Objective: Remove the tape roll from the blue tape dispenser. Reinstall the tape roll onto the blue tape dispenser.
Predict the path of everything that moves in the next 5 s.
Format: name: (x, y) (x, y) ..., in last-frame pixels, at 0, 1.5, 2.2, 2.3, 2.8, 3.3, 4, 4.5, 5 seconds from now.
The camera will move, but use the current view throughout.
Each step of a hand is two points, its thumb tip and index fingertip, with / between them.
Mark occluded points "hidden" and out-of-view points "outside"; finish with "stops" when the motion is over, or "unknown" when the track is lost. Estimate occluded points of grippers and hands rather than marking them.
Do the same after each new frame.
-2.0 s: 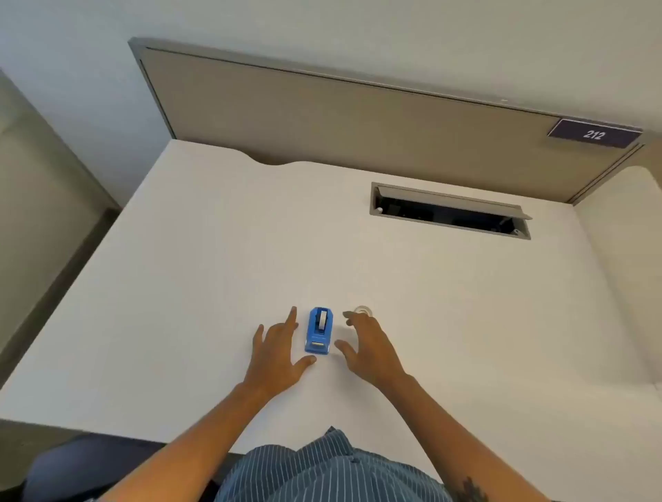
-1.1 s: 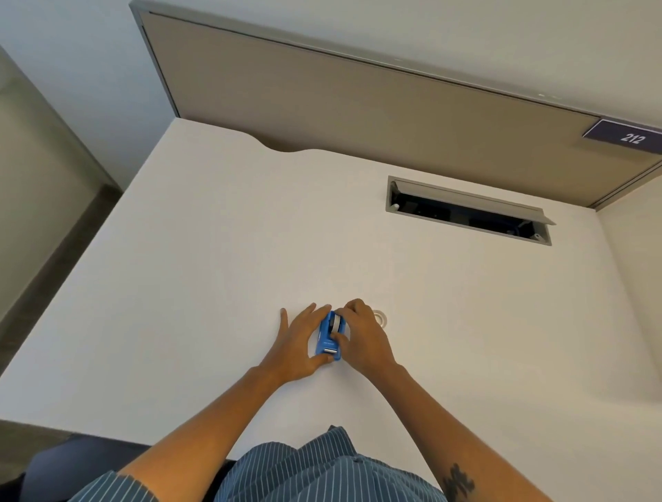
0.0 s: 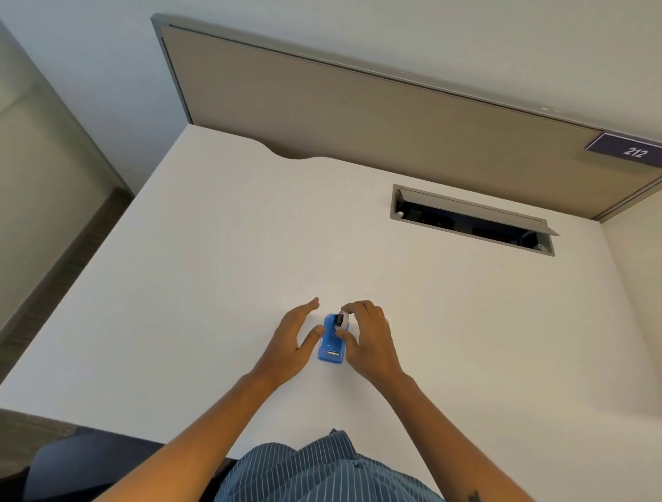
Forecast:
small whitish tape roll: (343, 320) (373, 338) (374, 338) (373, 338) (376, 341) (372, 341) (362, 319) (355, 294) (353, 297)
black tape spindle core: (339, 320) (372, 338) (373, 339) (372, 338) (374, 342) (371, 342) (388, 333) (391, 342) (400, 342)
left hand: (319, 327)/(316, 301) (366, 339)/(365, 330) (365, 340)/(365, 331) (366, 339)/(365, 332) (366, 341)/(369, 334) (358, 339)/(361, 331) (356, 318)/(355, 310) (350, 290)/(350, 287) (345, 289)/(346, 289)
right hand: (342, 332)/(344, 313) (373, 344)/(370, 330) (377, 346)/(375, 329) (378, 345)/(376, 328) (374, 345)/(371, 327) (364, 352)/(373, 333) (372, 332)/(379, 329) (396, 346)/(390, 334) (400, 346)/(400, 335)

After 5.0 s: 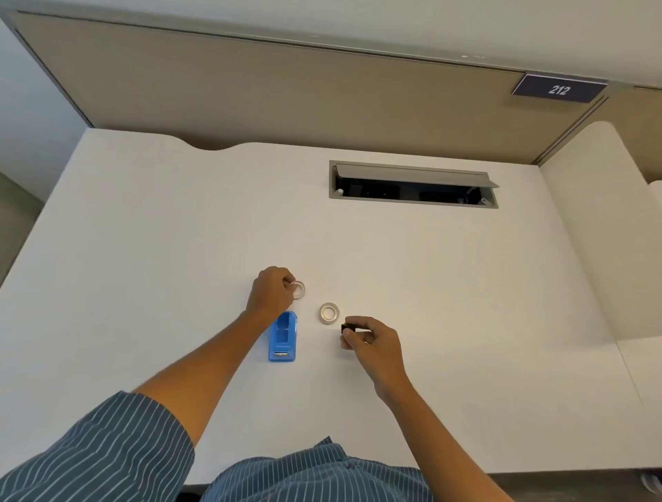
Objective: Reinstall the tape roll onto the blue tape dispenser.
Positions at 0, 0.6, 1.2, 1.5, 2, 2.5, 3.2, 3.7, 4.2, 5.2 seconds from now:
small clear tape roll: (329, 313) (330, 313) (332, 312) (337, 306) (327, 327) (322, 340) (324, 348) (331, 350) (335, 350) (331, 339)
black tape spindle core: (348, 328) (357, 325) (364, 322) (361, 314) (338, 316) (330, 326) (331, 332) (336, 336) (330, 337) (331, 329)
left hand: (287, 284)/(290, 283) (337, 326)/(335, 296) (338, 321)/(333, 299) (341, 311)/(336, 297) (323, 319)/(326, 311) (316, 328)/(322, 317) (320, 337)/(320, 318) (326, 338)/(324, 314) (344, 346)/(327, 319) (326, 330)/(324, 312)
right hand: (348, 333)/(346, 321) (355, 329)/(358, 319) (364, 332)/(364, 317) (363, 320)/(365, 309) (347, 318)/(343, 309) (338, 326)/(334, 316) (333, 336)/(328, 321) (338, 342)/(336, 322) (341, 335)/(337, 318) (344, 322)/(332, 312)

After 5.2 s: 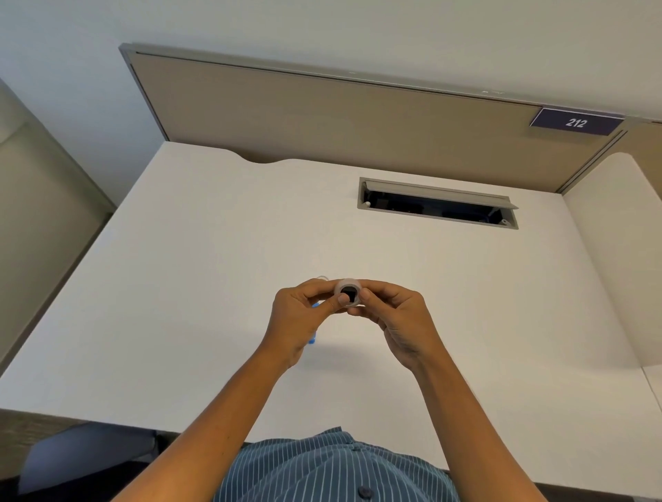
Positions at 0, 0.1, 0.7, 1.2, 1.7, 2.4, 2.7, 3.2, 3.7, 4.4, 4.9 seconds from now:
small clear tape roll: (349, 293) (349, 292) (341, 290) (326, 296) (311, 296) (304, 290) (305, 292) (304, 300) (304, 303) (305, 308) (306, 308)
black tape spindle core: (350, 294) (350, 293) (342, 291) (326, 297) (309, 296) (303, 291) (304, 292) (301, 301) (301, 304) stops
left hand: (346, 290)/(345, 279) (345, 290)/(345, 280) (339, 291)/(338, 276) (320, 295)/(318, 279) (303, 297)/(303, 284) (297, 291)/(298, 282) (289, 294)/(292, 284) (273, 308)/(280, 303) (273, 309)/(280, 306) (276, 309)/(283, 306) (286, 313)/(289, 308)
right hand: (361, 290)/(352, 283) (361, 290)/(352, 282) (353, 293)/(349, 281) (335, 301)/(336, 295) (315, 301)/(319, 297) (308, 295)/(312, 291) (311, 294)/(314, 294) (307, 297)/(312, 307) (307, 298)/(317, 311) (313, 301)/(317, 309) (319, 305)/(317, 302)

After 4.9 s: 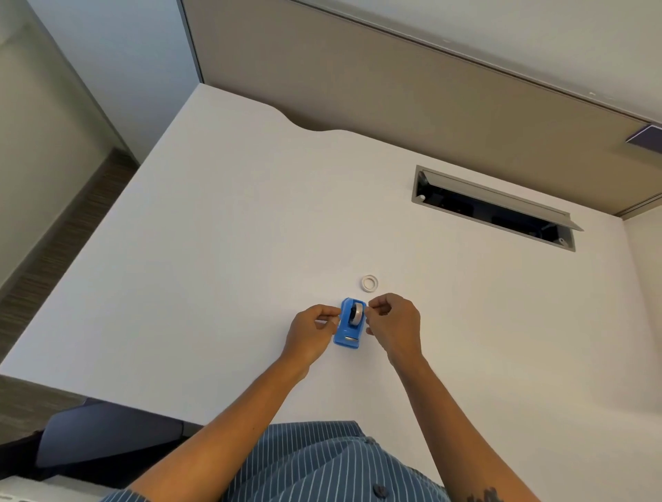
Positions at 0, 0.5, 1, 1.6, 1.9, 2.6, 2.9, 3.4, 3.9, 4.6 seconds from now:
right hand: (371, 312)/(370, 309) (358, 327)/(359, 310) (353, 322)/(358, 303) (362, 313)/(357, 309) (356, 320)/(357, 310) (361, 312)/(357, 306) (364, 313)/(356, 310) (355, 325)/(356, 305) (363, 311)/(357, 299) (357, 320)/(354, 306)

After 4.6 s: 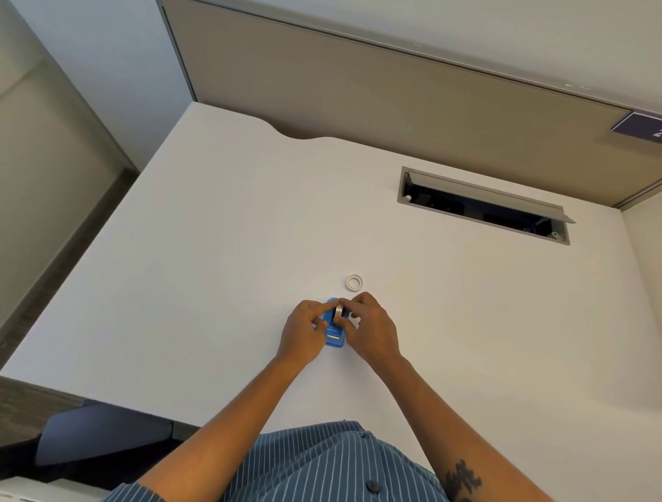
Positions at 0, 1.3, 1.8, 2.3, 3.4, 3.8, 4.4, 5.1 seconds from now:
left hand: (324, 320)/(329, 302) (333, 323)/(332, 298) (333, 324)/(333, 298) (335, 323)/(334, 296) (337, 321)/(334, 295) (339, 321)/(333, 295) (340, 322)/(334, 300) (339, 317)/(335, 299)

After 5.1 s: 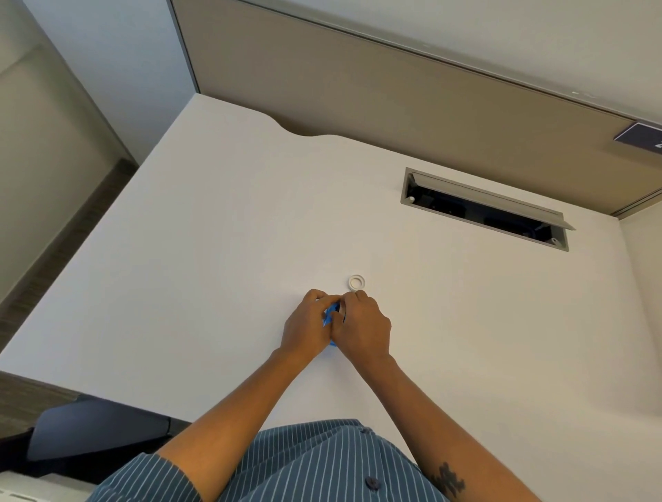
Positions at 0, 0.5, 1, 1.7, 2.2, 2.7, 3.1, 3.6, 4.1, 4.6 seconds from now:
right hand: (341, 312)/(344, 310) (346, 309)/(340, 306) (352, 315)/(339, 305) (355, 324)/(349, 320) (360, 323)/(353, 319) (357, 317)/(353, 314) (357, 313)/(355, 310) (355, 311)/(349, 306) (361, 316)/(355, 314) (357, 312)/(356, 313)

